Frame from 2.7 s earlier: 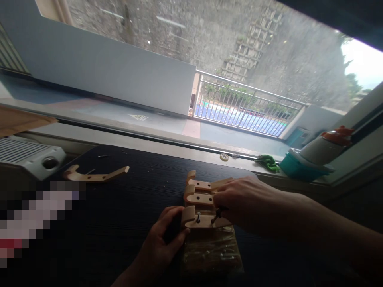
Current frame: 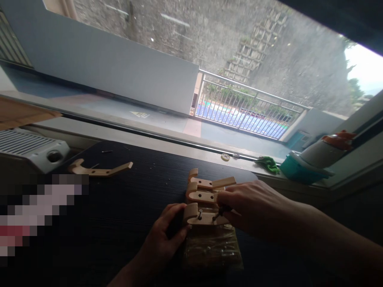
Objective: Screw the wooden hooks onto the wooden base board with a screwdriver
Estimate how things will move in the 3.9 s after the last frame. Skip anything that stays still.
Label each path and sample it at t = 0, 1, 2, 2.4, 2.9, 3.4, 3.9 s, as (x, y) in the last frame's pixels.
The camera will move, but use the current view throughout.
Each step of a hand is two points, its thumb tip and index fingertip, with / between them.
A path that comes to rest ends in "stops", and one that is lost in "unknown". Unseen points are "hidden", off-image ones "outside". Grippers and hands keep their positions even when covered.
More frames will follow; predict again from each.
right hand: (227, 209)/(222, 213) (222, 205)/(212, 211) (221, 184)/(227, 195) (219, 204)/(224, 208) (223, 187)/(230, 197) (222, 205)/(226, 209) (227, 202)/(229, 207)

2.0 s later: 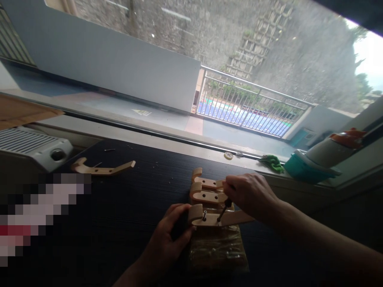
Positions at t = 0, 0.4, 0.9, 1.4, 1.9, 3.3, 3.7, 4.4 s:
right hand: (226, 184)/(233, 195) (226, 205)/(230, 210) (229, 187)/(236, 197) (229, 207)/(233, 211) (234, 204)/(236, 208) (232, 203)/(236, 208) (236, 206)/(237, 211) (228, 197)/(233, 207)

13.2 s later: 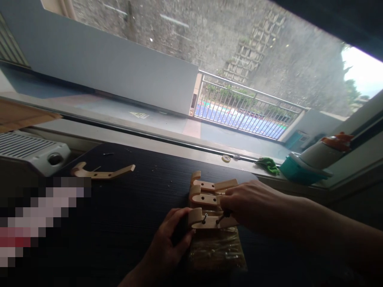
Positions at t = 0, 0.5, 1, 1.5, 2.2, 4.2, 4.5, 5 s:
right hand: (232, 212)/(223, 221) (231, 208)/(240, 212) (232, 210)/(228, 217) (236, 208)/(235, 214) (232, 209)/(237, 215) (227, 213)/(226, 219) (232, 215)/(235, 217) (229, 208)/(238, 218)

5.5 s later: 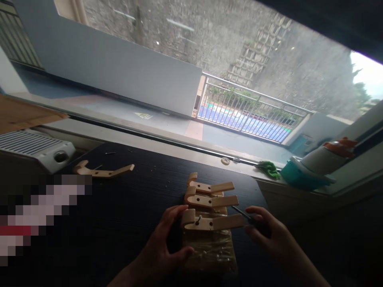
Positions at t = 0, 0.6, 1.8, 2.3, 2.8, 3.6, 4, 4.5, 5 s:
black-handled screwdriver: (250, 218) (245, 218) (231, 223) (230, 222) (229, 221) (216, 220) (216, 220) (212, 222) (211, 221)
left hand: (188, 244)/(186, 207) (189, 252)/(189, 206) (188, 245)/(186, 205) (195, 264)/(187, 210) (191, 256)/(188, 210) (189, 240)/(188, 205) stops
right hand: (248, 224)/(247, 213) (239, 220)/(234, 214) (233, 228)/(226, 234) unknown

